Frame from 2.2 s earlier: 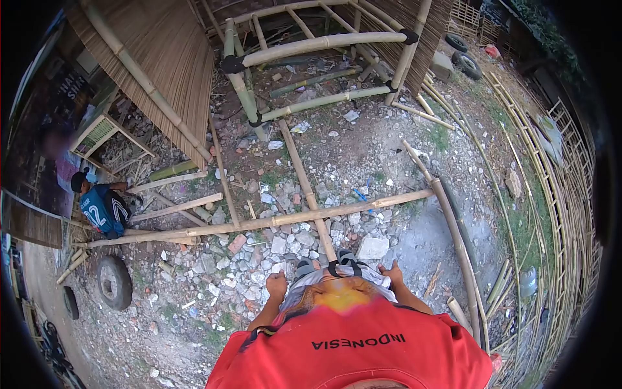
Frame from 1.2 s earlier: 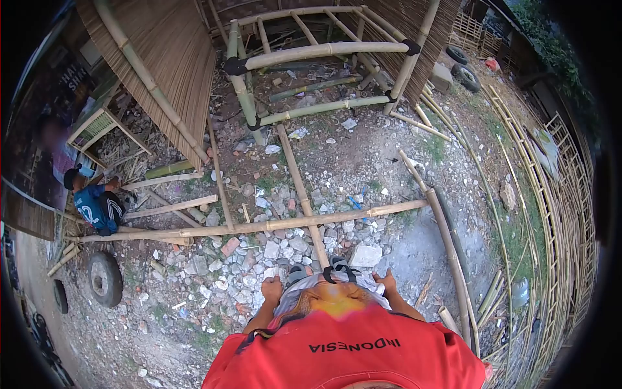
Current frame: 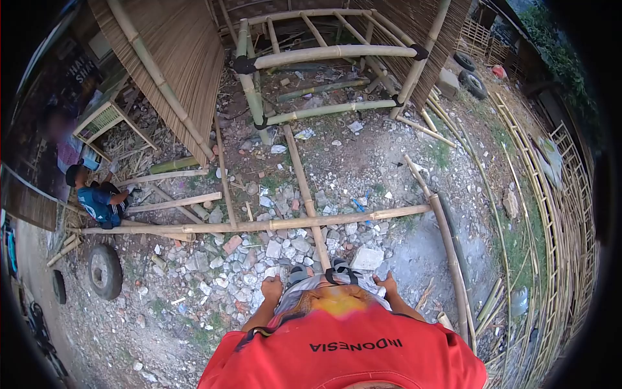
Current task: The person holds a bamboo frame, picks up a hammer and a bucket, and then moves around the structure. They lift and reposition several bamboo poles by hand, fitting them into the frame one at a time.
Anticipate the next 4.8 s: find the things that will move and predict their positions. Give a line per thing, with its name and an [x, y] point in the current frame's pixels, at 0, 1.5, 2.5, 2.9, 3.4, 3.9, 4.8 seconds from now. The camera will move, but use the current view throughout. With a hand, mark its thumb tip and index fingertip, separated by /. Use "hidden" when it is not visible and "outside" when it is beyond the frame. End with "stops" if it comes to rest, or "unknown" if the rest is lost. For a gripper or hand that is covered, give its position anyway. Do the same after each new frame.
left hand: [277, 274]/[277, 281] [278, 274]/[280, 283] [279, 274]/[281, 283] [268, 281]/[270, 289] [248, 279]/[248, 286] [211, 199]/[213, 205] [198, 104]/[197, 107]

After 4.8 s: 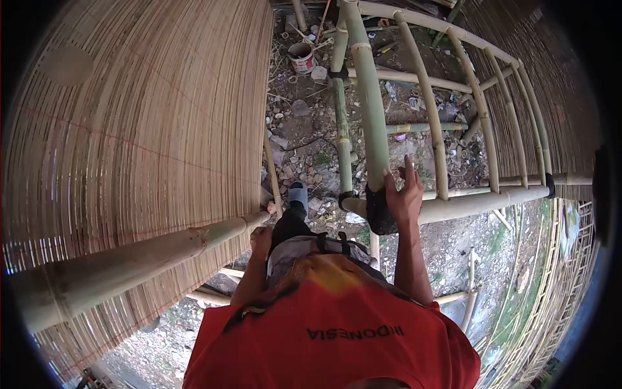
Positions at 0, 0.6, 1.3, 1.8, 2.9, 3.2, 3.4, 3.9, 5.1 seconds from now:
left hand: [269, 227]/[269, 232] [240, 166]/[240, 173] [240, 61]/[238, 69] [255, 20]/[254, 25] outside outside stops
right hand: [389, 173]/[409, 158] [350, 54]/[378, 49] [342, 27]/[360, 24] [340, 18]/[358, 17] [358, 15]/[372, 20] [378, 36]/[376, 46] [380, 36]/[376, 46] [382, 34]/[378, 46] [387, 36]/[377, 47]

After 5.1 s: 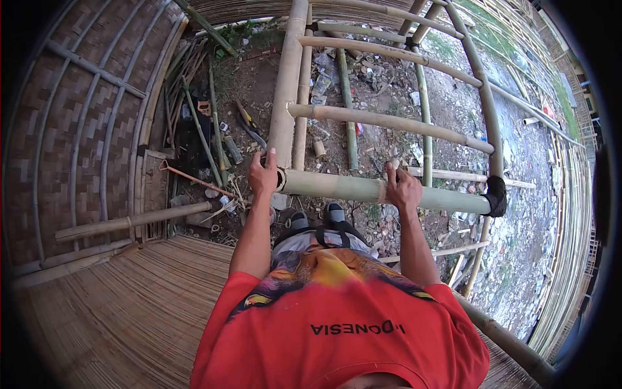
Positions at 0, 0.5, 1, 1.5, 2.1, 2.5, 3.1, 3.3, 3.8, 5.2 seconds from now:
left hand: [273, 150]/[266, 154] [273, 150]/[266, 153] [272, 150]/[266, 154] [272, 152]/[264, 154] [270, 153]/[261, 155] [270, 162]/[261, 158] [269, 178]/[259, 170] stops

